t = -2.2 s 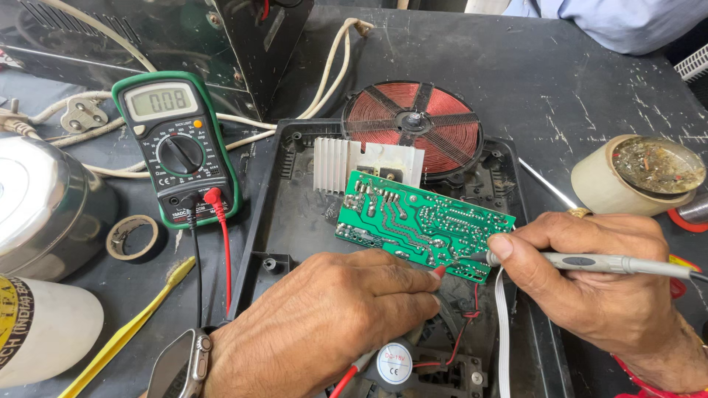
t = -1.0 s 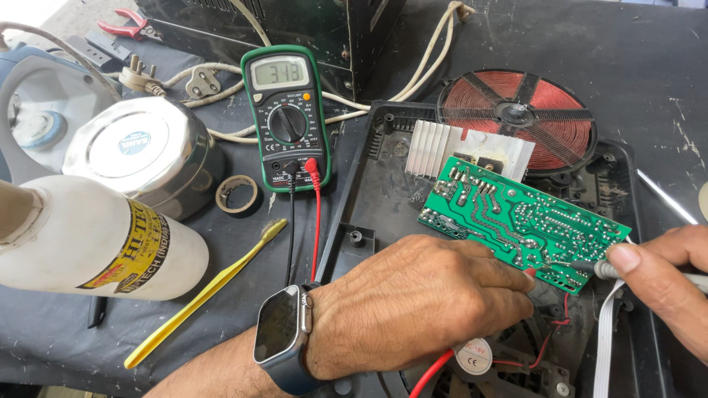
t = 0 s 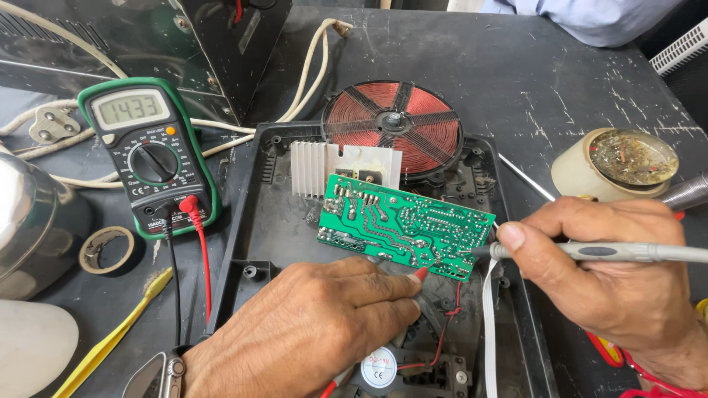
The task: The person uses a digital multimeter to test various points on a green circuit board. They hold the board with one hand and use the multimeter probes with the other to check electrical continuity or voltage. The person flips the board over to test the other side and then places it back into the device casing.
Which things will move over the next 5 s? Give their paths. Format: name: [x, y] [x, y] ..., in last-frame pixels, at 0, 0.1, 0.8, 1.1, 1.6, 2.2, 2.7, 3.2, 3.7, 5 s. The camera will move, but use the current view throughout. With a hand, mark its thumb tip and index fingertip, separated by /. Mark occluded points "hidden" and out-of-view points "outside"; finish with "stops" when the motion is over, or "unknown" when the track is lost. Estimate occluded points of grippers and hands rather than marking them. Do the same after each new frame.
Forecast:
red and grey multimeter probe: [420, 275] [422, 274] [423, 276] [422, 275] [423, 276] [417, 275] [411, 293] [416, 294] [417, 286] [468, 288]
black and grey multimeter probe: [597, 252] [594, 254] [610, 257] [650, 256] [629, 272] [556, 264] [499, 254] [502, 256] [574, 269] [497, 367]
left hand: [372, 359]/[410, 308] [374, 353]/[410, 306] [371, 360]/[409, 307] [368, 359]/[406, 307] [370, 355]/[408, 309] [373, 349]/[405, 309] [377, 367]/[405, 337] [389, 362]/[422, 331] [381, 355]/[413, 321] [452, 371]/[471, 334]
right hand: [510, 232]/[521, 246] [506, 237]/[516, 248] [519, 232]/[538, 250] [555, 220]/[572, 247] [531, 244]/[529, 243] [476, 265]/[472, 257] [485, 256]/[485, 251] [502, 252]/[511, 258] [508, 254]/[515, 257] [501, 361]/[493, 311]

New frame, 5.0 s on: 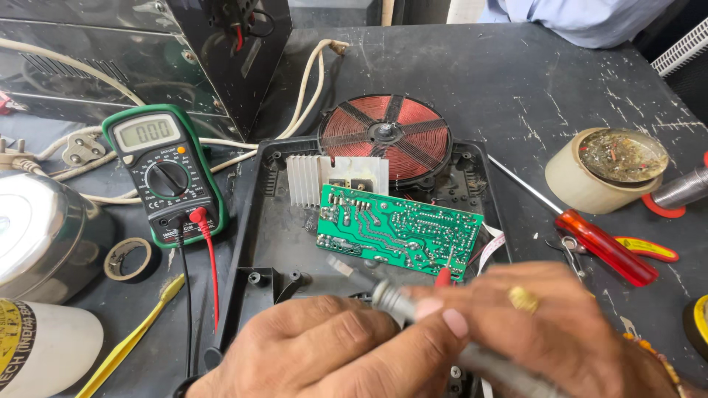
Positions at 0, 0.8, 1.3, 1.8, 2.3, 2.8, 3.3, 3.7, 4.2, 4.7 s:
red and grey multimeter probe: [442, 280] [640, 223] [622, 276] [608, 276] [602, 277] [586, 270] [544, 266] [579, 254] [542, 242] [522, 233]
black and grey multimeter probe: [465, 348] [285, 327] [371, 331] [374, 332] [374, 334] [373, 339] [373, 343] [370, 335] [374, 334] [376, 332]
left hand: [427, 354]/[435, 315] [354, 325]/[343, 257] [384, 330]/[402, 293] [390, 332]/[407, 292] [390, 331]/[405, 291] [382, 343]/[414, 297] [365, 354]/[408, 300] [361, 353]/[406, 292] [373, 349]/[409, 296] [377, 350]/[411, 296]
right hand: [473, 345]/[463, 298] [609, 211]/[588, 219] [518, 244]/[552, 270] [516, 248]/[537, 270] [514, 244]/[556, 282] [507, 256]/[500, 256] [466, 279]/[453, 263] [502, 271]/[507, 249] [486, 251]/[488, 248] [474, 245]/[476, 244]

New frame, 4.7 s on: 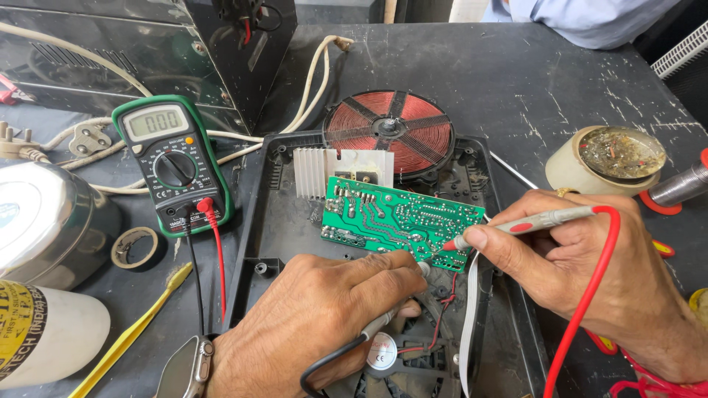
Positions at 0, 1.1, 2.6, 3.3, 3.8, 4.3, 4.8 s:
red and grey multimeter probe: [525, 226] [527, 217] [529, 206] [520, 213] [522, 215] [520, 214] [527, 232]
black and grey multimeter probe: [381, 322] [381, 320] [384, 327] [384, 329] [386, 330] [386, 334] [389, 341]
left hand: [382, 340]/[416, 287] [382, 343]/[415, 287] [380, 348]/[424, 289] [384, 352]/[417, 296] [381, 351]/[420, 291] [373, 349]/[418, 291] [361, 366]/[422, 303]
right hand: [477, 238]/[479, 236] [478, 226]/[486, 232] [479, 217]/[484, 231] [472, 224]/[480, 230] [475, 222]/[487, 231] [471, 222]/[483, 230] [483, 244]/[479, 241]

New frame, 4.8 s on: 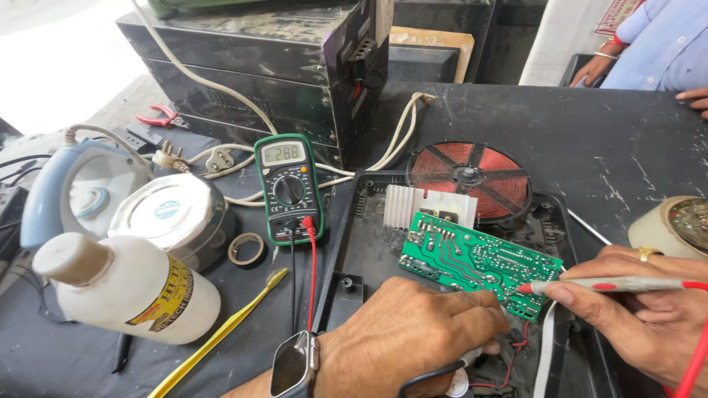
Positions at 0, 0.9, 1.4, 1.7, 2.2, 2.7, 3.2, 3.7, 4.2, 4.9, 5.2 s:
red and grey multimeter probe: [611, 285] [623, 296] [616, 286] [615, 284] [632, 283] [635, 286] [636, 287] [630, 290] [609, 298] [621, 314] [615, 312]
black and grey multimeter probe: [472, 355] [498, 345] [474, 335] [469, 334] [460, 324] [464, 329] [466, 332] [466, 323] [463, 318] [476, 317] [481, 318]
left hand: [443, 374]/[508, 326] [478, 353]/[507, 324] [460, 357]/[508, 312] [459, 354]/[507, 309] [447, 337]/[506, 296] [450, 344]/[507, 300] [462, 346]/[506, 302] [450, 341]/[508, 297] [446, 336]/[499, 302] [458, 334]/[505, 301] [459, 334]/[509, 301]
right hand: [562, 291]/[557, 287] [583, 306]/[585, 289] [567, 285]/[570, 283] [563, 286]/[566, 282] [573, 277]/[572, 280] [576, 278]/[586, 278] [576, 279]/[587, 277] [571, 284]/[576, 282] [554, 293]/[557, 289] [573, 314]/[569, 298] [578, 315]/[574, 300]

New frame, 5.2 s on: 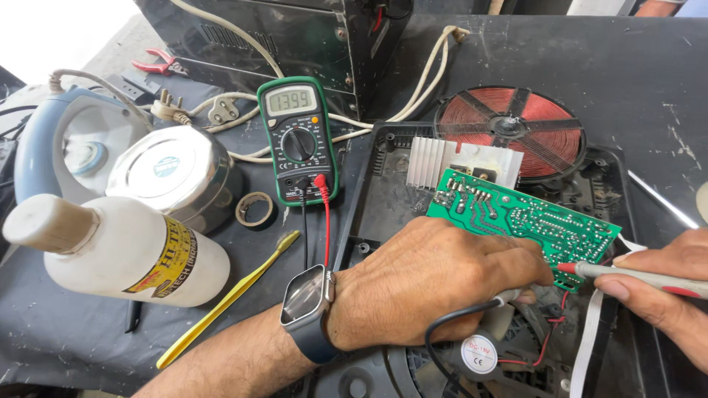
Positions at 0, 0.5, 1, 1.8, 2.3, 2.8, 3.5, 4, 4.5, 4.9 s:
red and grey multimeter probe: [653, 282] outside [686, 289] hidden hidden [620, 283] [631, 290] [637, 296] [658, 300] [678, 303]
black and grey multimeter probe: [508, 295] [485, 289] [492, 289] [522, 293] [522, 291] [516, 292] [527, 293] [472, 284] [527, 283] [493, 290]
left hand: [479, 311]/[546, 277] [465, 308]/[537, 266] [473, 307]/[538, 271] [474, 311]/[557, 274] [476, 312]/[559, 281] [469, 311]/[552, 280] [482, 310]/[561, 280] [456, 303]/[513, 273] [482, 303]/[558, 272] [474, 307]/[543, 268]
right hand: [609, 284]/[604, 268] [669, 273]/[668, 261] [615, 276]/[613, 263] unknown

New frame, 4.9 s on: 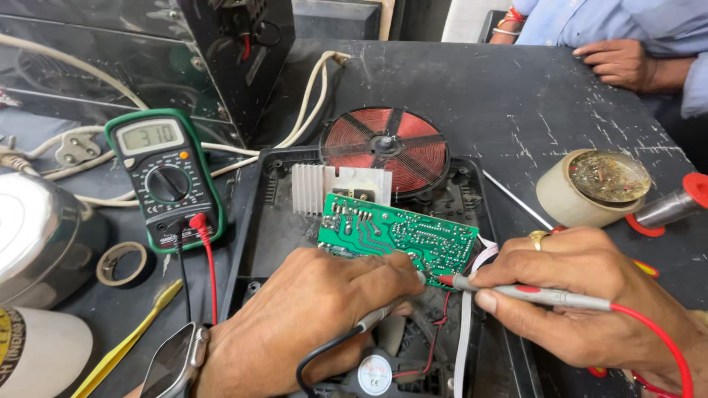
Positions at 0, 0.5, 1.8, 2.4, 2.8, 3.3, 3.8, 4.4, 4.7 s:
red and grey multimeter probe: [531, 293] [622, 248] [617, 266] [603, 277] [592, 257] [598, 261] [573, 260] [562, 259] [566, 255]
black and grey multimeter probe: [376, 317] [374, 334] [365, 339] stops
left hand: [364, 336]/[414, 288] [364, 334]/[413, 283] [384, 329]/[407, 283] [381, 339]/[408, 287] [358, 348]/[408, 284] [361, 342]/[409, 281] [364, 340]/[408, 282] [366, 334]/[407, 282] [368, 335]/[409, 281]
right hand: [484, 304]/[474, 285] [565, 247]/[549, 226] [542, 271]/[543, 258] [544, 292]/[554, 292] [547, 279]/[551, 274] [533, 273]/[534, 273] [511, 266]/[508, 264] [502, 265]/[501, 257] [506, 251]/[504, 245]

